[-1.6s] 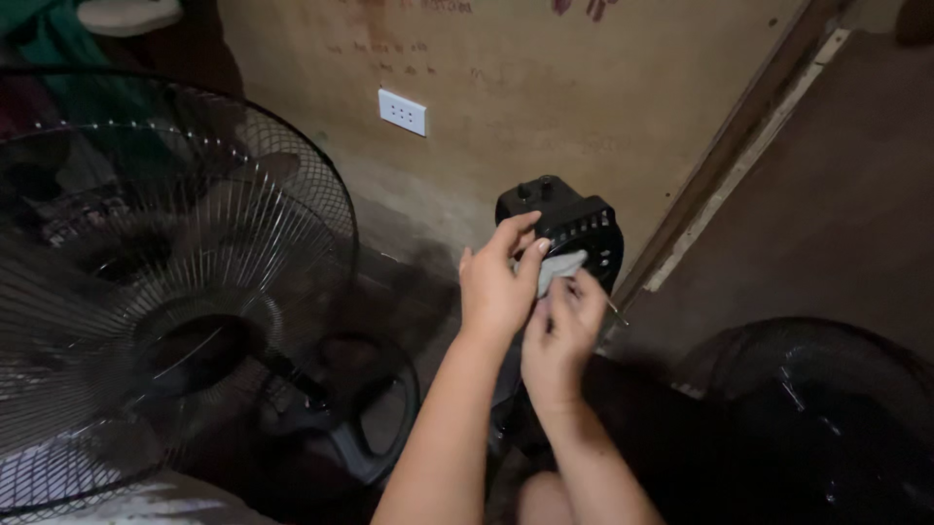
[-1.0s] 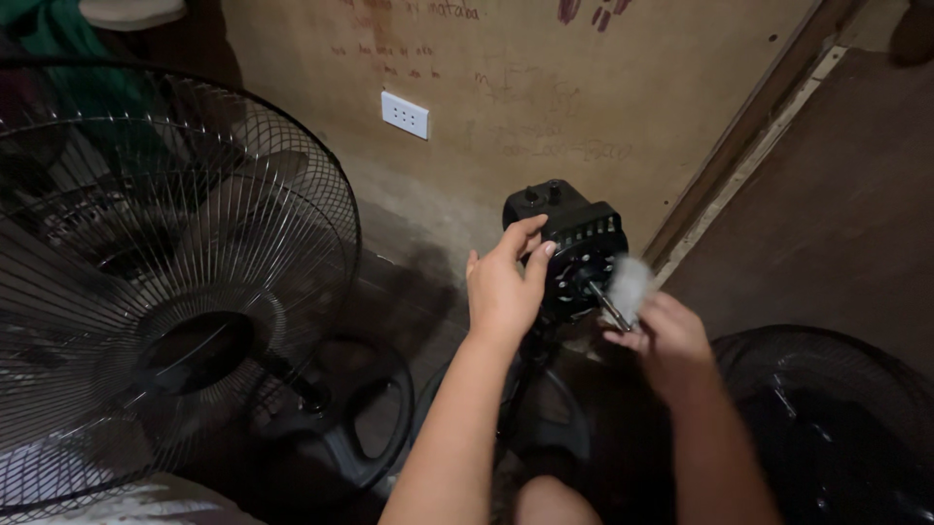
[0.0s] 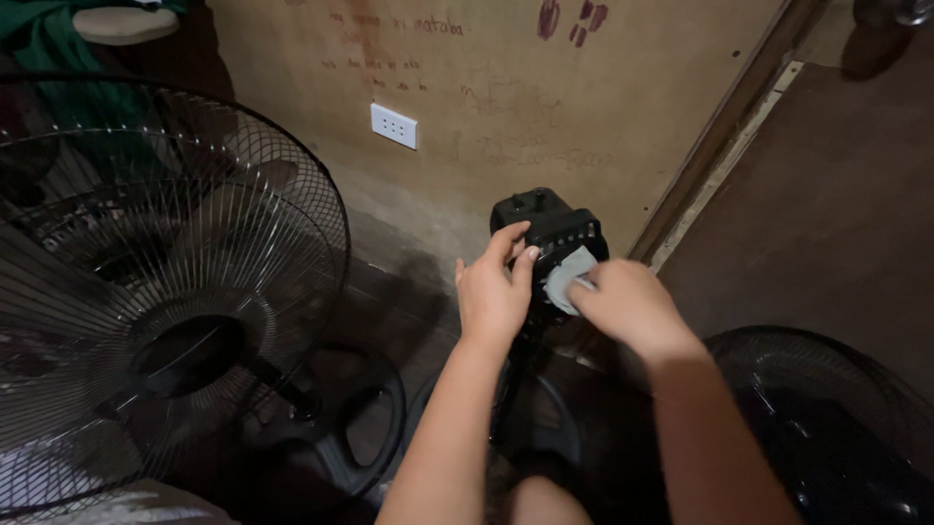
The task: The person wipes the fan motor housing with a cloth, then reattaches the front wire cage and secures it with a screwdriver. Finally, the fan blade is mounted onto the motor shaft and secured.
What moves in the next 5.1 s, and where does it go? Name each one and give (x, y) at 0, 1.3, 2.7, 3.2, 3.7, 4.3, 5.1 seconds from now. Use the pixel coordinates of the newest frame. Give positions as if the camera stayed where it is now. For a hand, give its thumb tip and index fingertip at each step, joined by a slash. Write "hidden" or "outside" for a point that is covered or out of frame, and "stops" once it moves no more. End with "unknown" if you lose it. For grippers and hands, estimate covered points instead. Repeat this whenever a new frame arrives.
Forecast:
light grey cloth: (568, 279) (589, 324) (570, 322) (543, 323) (562, 323) (562, 321) (544, 325)
right hand: (576, 294)/(591, 296) (599, 326)/(603, 314) (578, 317)/(581, 310) (548, 336)/(552, 326) (569, 313)/(577, 300) (568, 311)/(576, 312) (530, 341)/(528, 340)

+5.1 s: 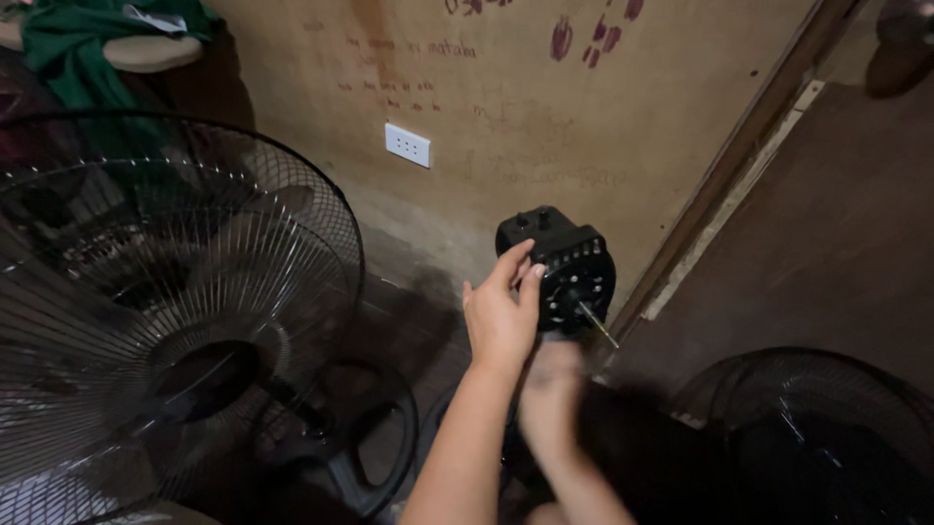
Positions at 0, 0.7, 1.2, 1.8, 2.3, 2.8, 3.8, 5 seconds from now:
light grey cloth: (555, 341) (557, 331) (556, 335) (551, 326) (555, 284) (552, 304) (588, 270) (622, 274)
right hand: (540, 357)/(538, 356) (561, 322)/(571, 314) (567, 317)/(582, 315) (550, 338)/(554, 328) (523, 323)/(539, 293) (529, 313)/(550, 291) (603, 299)/(601, 282) (632, 306)/(638, 271)

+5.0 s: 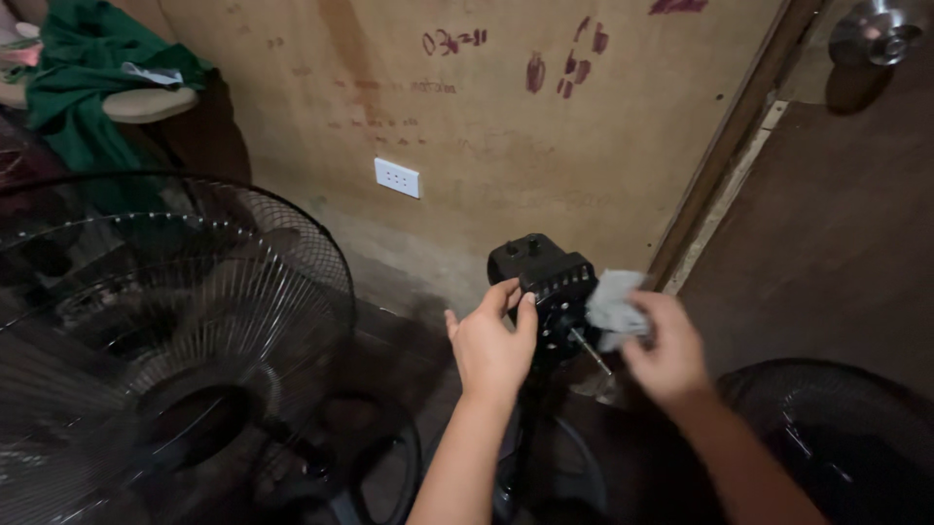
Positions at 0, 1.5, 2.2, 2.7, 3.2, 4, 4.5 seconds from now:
light grey cloth: (616, 303) (547, 326) (555, 306) (527, 268) (545, 258) (596, 349) (573, 346)
left hand: (530, 297)/(520, 284) (529, 292)/(509, 283) (532, 296)/(519, 277) (530, 298)/(517, 284) (534, 299)/(494, 267) (520, 301)/(509, 283) (523, 299)/(507, 283)
right hand: (627, 335)/(631, 301) (556, 328)/(547, 318) (568, 306)/(550, 288) (547, 272)/(537, 260) (555, 268)/(540, 260) (596, 310)/(578, 307) (582, 361)/(583, 338)

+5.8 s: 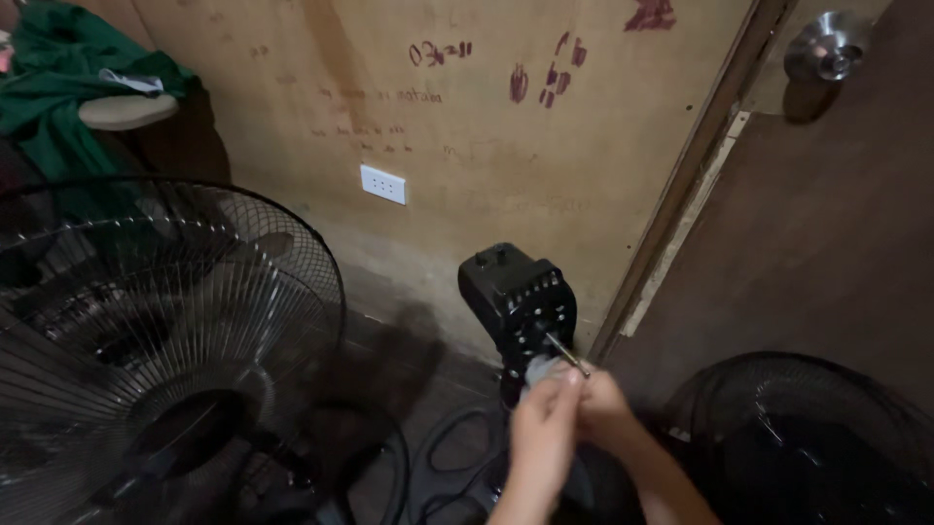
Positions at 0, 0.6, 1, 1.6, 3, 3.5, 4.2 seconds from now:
light grey cloth: (544, 370) (590, 286) (490, 313) (576, 339) (591, 313) (588, 353) (588, 340)
black fan motor housing: (521, 302) (523, 316) (502, 350) (557, 355) (552, 344) stops
left hand: (570, 372)/(584, 387) (564, 393)/(568, 421) (510, 423)/(509, 457) (558, 443)/(550, 480) (508, 322)/(536, 310) (513, 320)/(525, 300) (510, 322)/(524, 301)
right hand: (557, 396)/(552, 379) (602, 290)/(598, 270) (492, 341)/(504, 311) (568, 346)/(592, 336) (608, 332)/(601, 310) (596, 404)/(570, 377) (600, 316)/(579, 300)

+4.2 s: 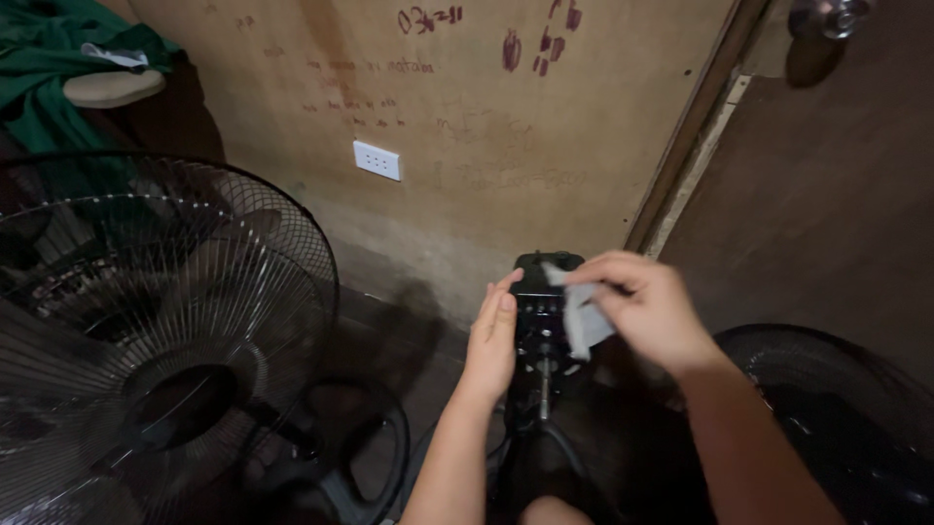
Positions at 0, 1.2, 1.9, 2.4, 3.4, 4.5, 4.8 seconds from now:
black wire fan cage with open hub: (788, 440) (788, 440) (833, 481) (818, 443) (570, 349) (548, 308) (547, 311)
left hand: (505, 296)/(519, 276) (637, 457)/(637, 451) (744, 475)/(717, 448) (760, 500)/(722, 457) outside/(324, 498) (371, 433)/(369, 372) (379, 389)/(387, 365)
right hand: (595, 290)/(574, 273) (776, 524)/(788, 515) outside outside (825, 454)/(863, 421) (736, 382)/(767, 381) (730, 378)/(757, 383)

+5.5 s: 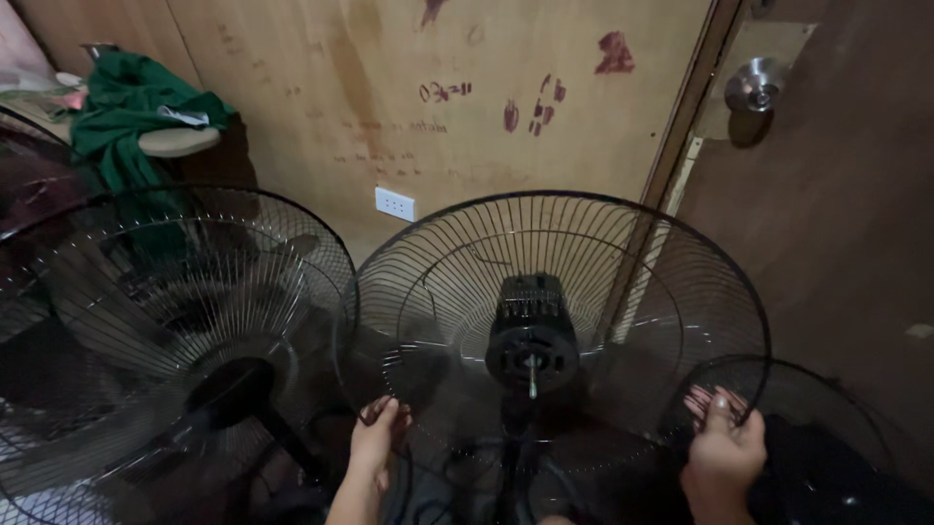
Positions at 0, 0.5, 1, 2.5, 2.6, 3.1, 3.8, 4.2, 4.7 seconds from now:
left hand: (394, 401)/(392, 395) (510, 422)/(500, 369) (532, 418)/(512, 353) (388, 410)/(340, 402) (376, 412)/(359, 404) (355, 297)/(356, 298) (415, 304)/(365, 264) (377, 333)/(333, 301) (461, 389)/(469, 337)
right hand: (722, 398)/(724, 391) (717, 400)/(720, 395) (655, 407)/(718, 384) (541, 380)/(530, 361) (542, 378)/(532, 362) (543, 382)/(537, 357) (537, 370)/(541, 348) (534, 374)/(533, 348) (531, 371)/(538, 329)

